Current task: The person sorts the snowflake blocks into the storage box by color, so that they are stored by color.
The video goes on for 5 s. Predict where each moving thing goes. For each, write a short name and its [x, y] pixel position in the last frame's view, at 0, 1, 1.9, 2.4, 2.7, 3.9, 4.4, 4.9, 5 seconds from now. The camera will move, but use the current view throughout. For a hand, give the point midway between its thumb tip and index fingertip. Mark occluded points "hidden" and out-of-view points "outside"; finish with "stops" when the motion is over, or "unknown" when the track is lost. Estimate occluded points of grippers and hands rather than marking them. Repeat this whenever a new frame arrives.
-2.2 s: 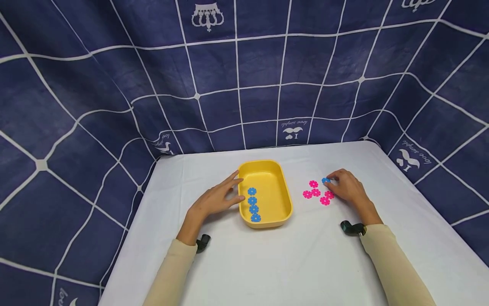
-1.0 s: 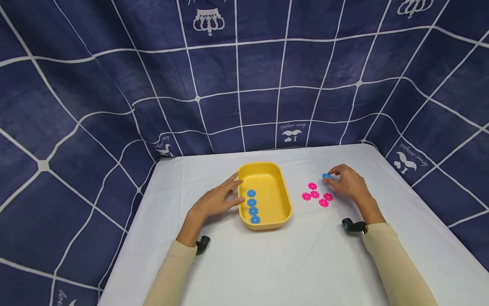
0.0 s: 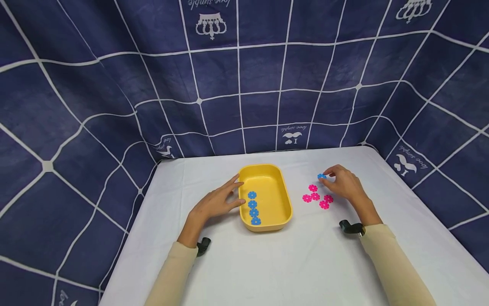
blue snowflake block: [322, 176] [294, 173] [274, 173] [263, 178] [260, 181] [245, 173] [247, 175] [249, 182] [249, 183]
right hand: [323, 179] [293, 175] [273, 174] [261, 181] [258, 183] [244, 174] [246, 177] [248, 183] [248, 184]

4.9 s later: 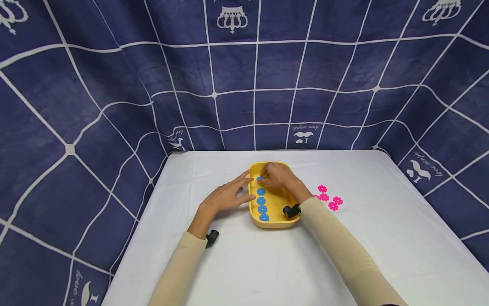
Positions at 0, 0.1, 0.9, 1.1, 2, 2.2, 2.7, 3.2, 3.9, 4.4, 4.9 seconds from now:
right hand: [258, 179] [258, 181] [258, 184] [258, 183] [258, 175] [259, 172] [262, 169] [272, 166] [293, 167] [308, 170] [320, 176]

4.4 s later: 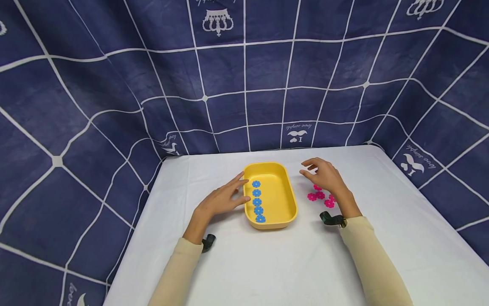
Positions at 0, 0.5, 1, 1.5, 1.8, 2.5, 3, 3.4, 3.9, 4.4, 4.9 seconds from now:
pink snowflake block: [318, 187] [318, 187] [318, 187] [318, 187] [318, 186] [318, 185] [318, 183] [313, 174] [307, 166] [304, 165] [294, 167]
right hand: [301, 169] [313, 174] [320, 181] [319, 187] [319, 187] [318, 188] [319, 186] [314, 177] [308, 168] [305, 167] [295, 168]

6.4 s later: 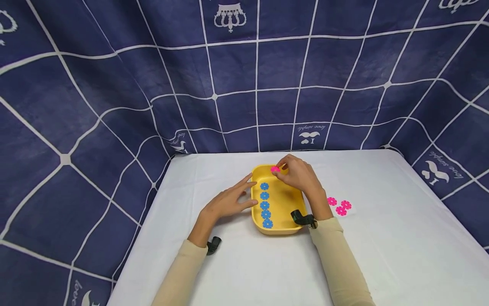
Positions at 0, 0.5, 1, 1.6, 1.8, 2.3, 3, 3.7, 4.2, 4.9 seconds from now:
pink snowflake block: [275, 170] [273, 171] [272, 177] [274, 183] stops
right hand: [274, 170] [272, 172] [271, 180] [272, 185] [272, 185] [273, 187] [268, 182] [266, 174] [271, 175] [297, 173]

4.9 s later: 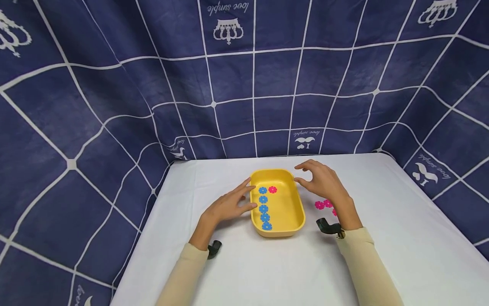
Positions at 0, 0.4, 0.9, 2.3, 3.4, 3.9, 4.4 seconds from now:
right hand: [294, 176] [310, 178] [321, 180] [321, 198] [320, 206] stops

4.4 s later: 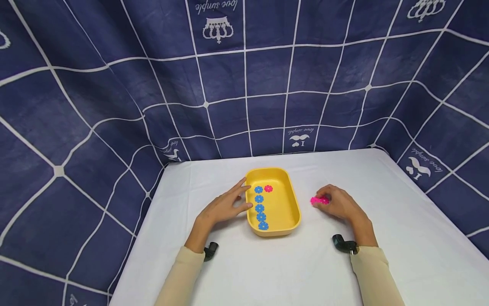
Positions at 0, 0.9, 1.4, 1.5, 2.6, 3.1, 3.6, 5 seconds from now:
pink snowflake block: [315, 201] [317, 189] [314, 181] [314, 181] [293, 178] [277, 179] [270, 179] [266, 190]
right hand: [316, 203] [318, 190] [314, 182] [314, 182] [293, 180] [276, 180] [269, 180] [265, 194]

